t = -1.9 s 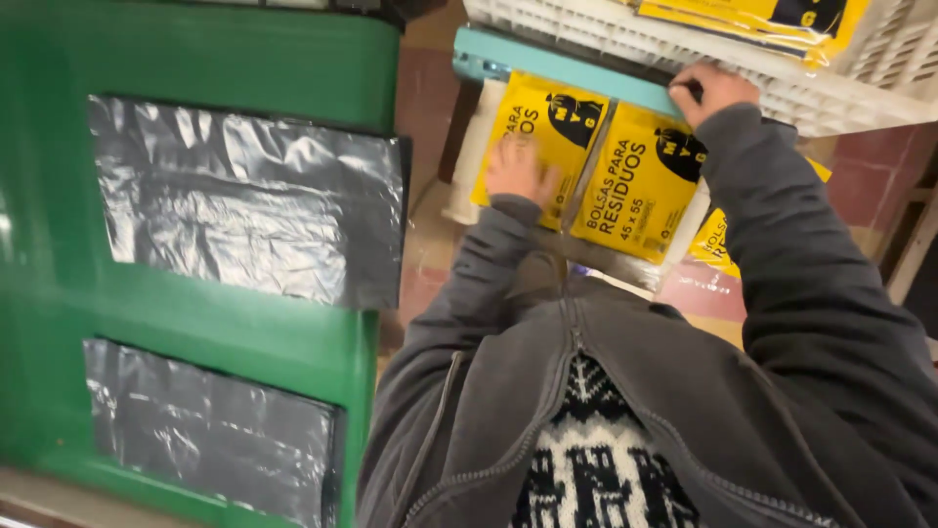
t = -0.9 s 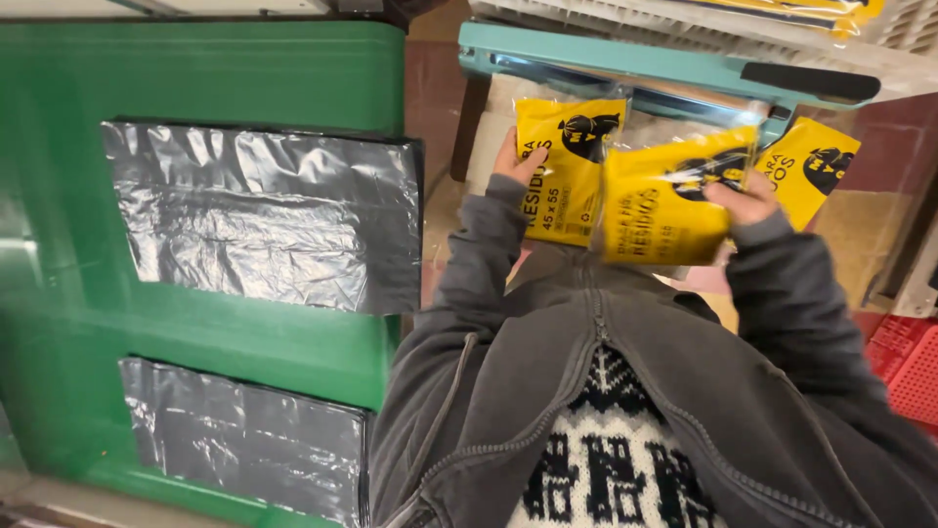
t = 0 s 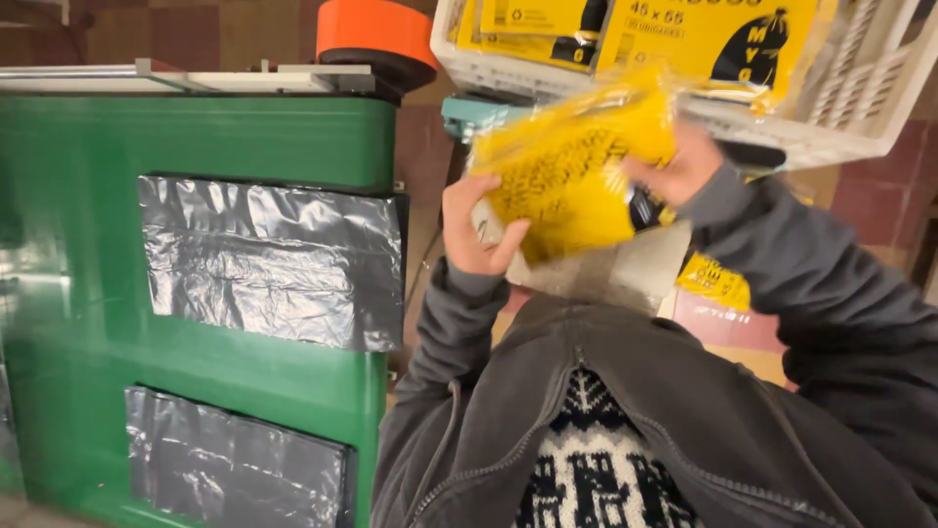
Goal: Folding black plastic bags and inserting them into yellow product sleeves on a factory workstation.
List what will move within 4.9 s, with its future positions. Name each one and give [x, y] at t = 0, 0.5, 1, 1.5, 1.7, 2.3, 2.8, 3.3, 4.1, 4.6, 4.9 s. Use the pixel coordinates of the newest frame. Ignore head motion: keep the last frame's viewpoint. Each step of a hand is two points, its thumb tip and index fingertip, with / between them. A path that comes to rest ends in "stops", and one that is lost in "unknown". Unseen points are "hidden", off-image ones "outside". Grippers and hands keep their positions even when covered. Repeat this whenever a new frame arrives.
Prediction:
stack of black plastic bags: [276, 261] [276, 261] [278, 257] [256, 305] [276, 262] [270, 273] [273, 282] [266, 294] [270, 303] [271, 304] [297, 280]
left hand: [527, 222]/[499, 185] [426, 326]/[394, 310] [353, 361]/[337, 348] [286, 381]/[281, 368] [233, 347]/[245, 340] [235, 345]/[240, 342] [241, 340]/[254, 348] [227, 364]/[231, 365] [306, 373]/[278, 365] [318, 358]/[323, 352] [270, 331]/[295, 329]

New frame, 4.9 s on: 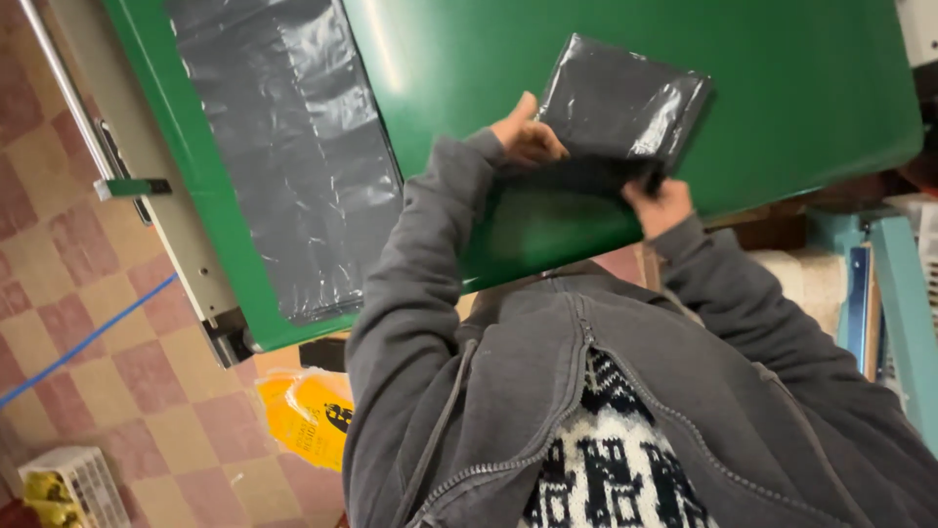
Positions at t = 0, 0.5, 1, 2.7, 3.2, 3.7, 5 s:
stack of black plastic bags: [616, 117] [630, 112] [583, 115] stops
stack of black plastic bags: [286, 147] [286, 147] [341, 195] [370, 183] [401, 132] [404, 145] [415, 195]
left hand: [543, 119]/[554, 146] [504, 153]/[481, 137] [393, 299]/[350, 249] [295, 270]/[292, 262] [284, 165]/[287, 167] [290, 163]/[290, 175] [376, 294]/[374, 286]
right hand: [629, 186]/[634, 182] [656, 164]/[682, 151] [448, 239]/[462, 218] [445, 205]/[447, 212] unknown

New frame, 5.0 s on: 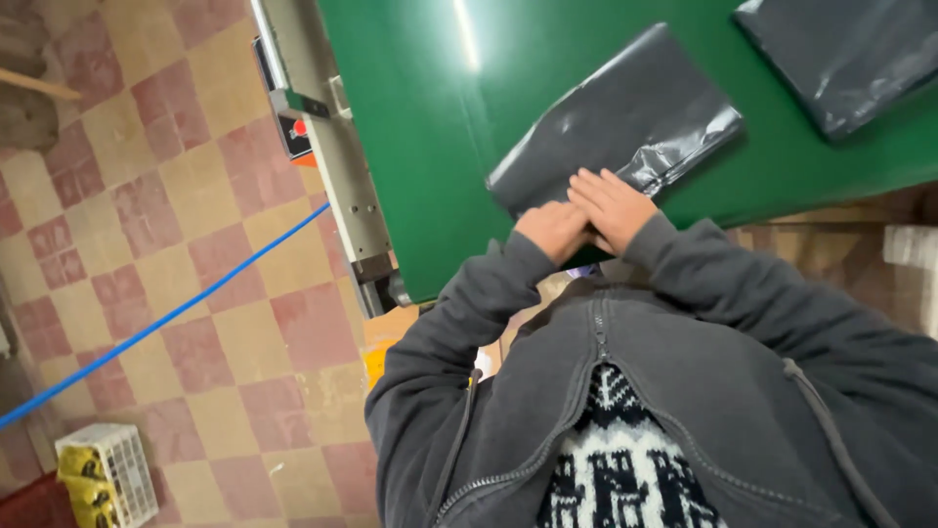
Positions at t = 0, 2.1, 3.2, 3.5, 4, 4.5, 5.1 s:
stack of black plastic bags: [616, 129] hidden [739, 176] [668, 219] [653, 212] [647, 213] [662, 263]
yellow printed product sleeve: [381, 364] [420, 432] [570, 122] [576, 119] [571, 119] [592, 118] [591, 217]
left hand: [582, 231]/[579, 221] [432, 395]/[435, 396] [631, 142]/[619, 138] [663, 154]/[639, 132] [620, 186]/[602, 180] [577, 206]/[570, 209] [608, 277]/[607, 278]

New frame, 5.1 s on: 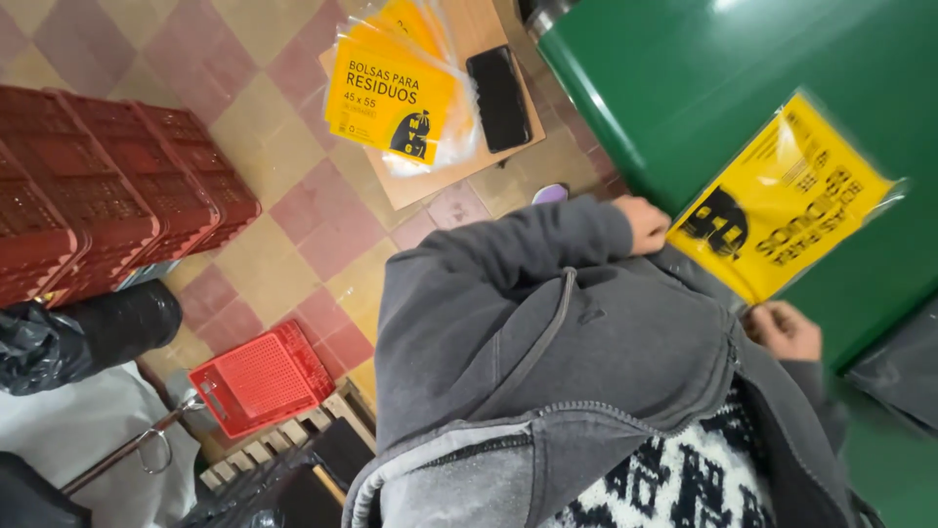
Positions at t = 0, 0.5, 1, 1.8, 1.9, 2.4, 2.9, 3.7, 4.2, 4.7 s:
stack of black plastic bags: [903, 367] hidden hidden [902, 344] [893, 335] [887, 332] [847, 373] [771, 293] [792, 281] [732, 340]
yellow printed product sleeve: [784, 198] [724, 146] [722, 109] [719, 77] stops
yellow printed product sleeve: [390, 103] [390, 103] [403, 96] [425, 91] [490, 53] outside outside outside outside [844, 302]
left hand: [667, 235]/[660, 234] [667, 162]/[658, 192] [462, 124]/[449, 112] [443, 51]/[441, 55] [530, 56]/[531, 52] [874, 270]/[883, 261] [893, 275]/[902, 265] [922, 302]/outside [808, 221]/[788, 221] [726, 295]/[717, 288]

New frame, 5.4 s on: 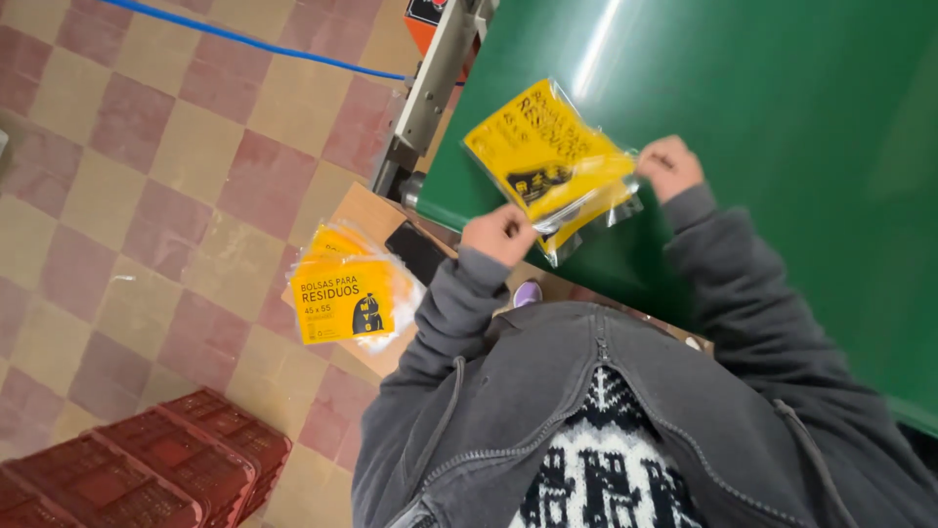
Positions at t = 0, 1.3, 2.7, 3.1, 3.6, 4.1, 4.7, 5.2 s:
yellow printed product sleeve: [575, 217] [599, 156] outside outside outside outside outside outside
yellow printed product sleeve: [545, 154] [575, 164] outside outside outside outside outside outside
left hand: [528, 222]/[524, 223] [607, 202]/[594, 120] [831, 506]/[820, 498] [894, 518]/[886, 503] [907, 509]/[894, 491] [912, 516]/[910, 498] outside outside
right hand: [645, 161]/[647, 161] [636, 169]/[643, 169] outside outside outside outside outside outside

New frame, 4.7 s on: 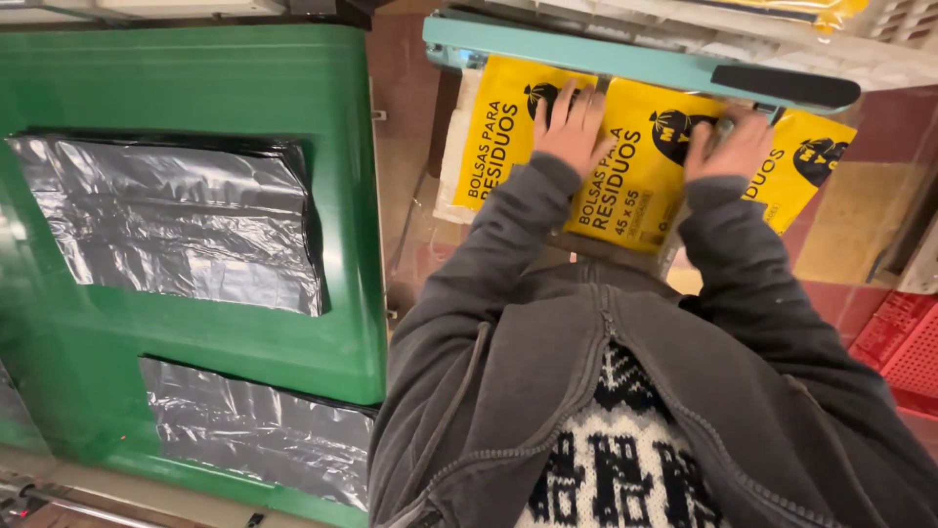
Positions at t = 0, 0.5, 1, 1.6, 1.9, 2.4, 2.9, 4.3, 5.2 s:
yellow printed product sleeve: [645, 166] [648, 168] [642, 169] [638, 184] [627, 191] [634, 184] [636, 173] stops
teal heat sealer arm: [642, 62] [642, 62] [616, 63] [620, 61] [620, 61] [620, 61] [620, 61] [614, 59] [611, 67]
left hand: [610, 139]/[598, 89] [626, 148]/[617, 97] [661, 170]/[640, 101] [621, 143]/[611, 110] [589, 118]/[568, 86] [595, 100]/[583, 95] [606, 100]/[590, 85] [599, 135]/[556, 93] [560, 132]/[504, 95]
right hand: [688, 127]/[718, 106] [707, 120]/[747, 100] [685, 75]/[698, 64] [704, 122]/[724, 115] [694, 134]/[696, 135] [718, 116]/[722, 119] [716, 104]/[734, 104] [675, 80]/[688, 63] [668, 85]/[674, 67]

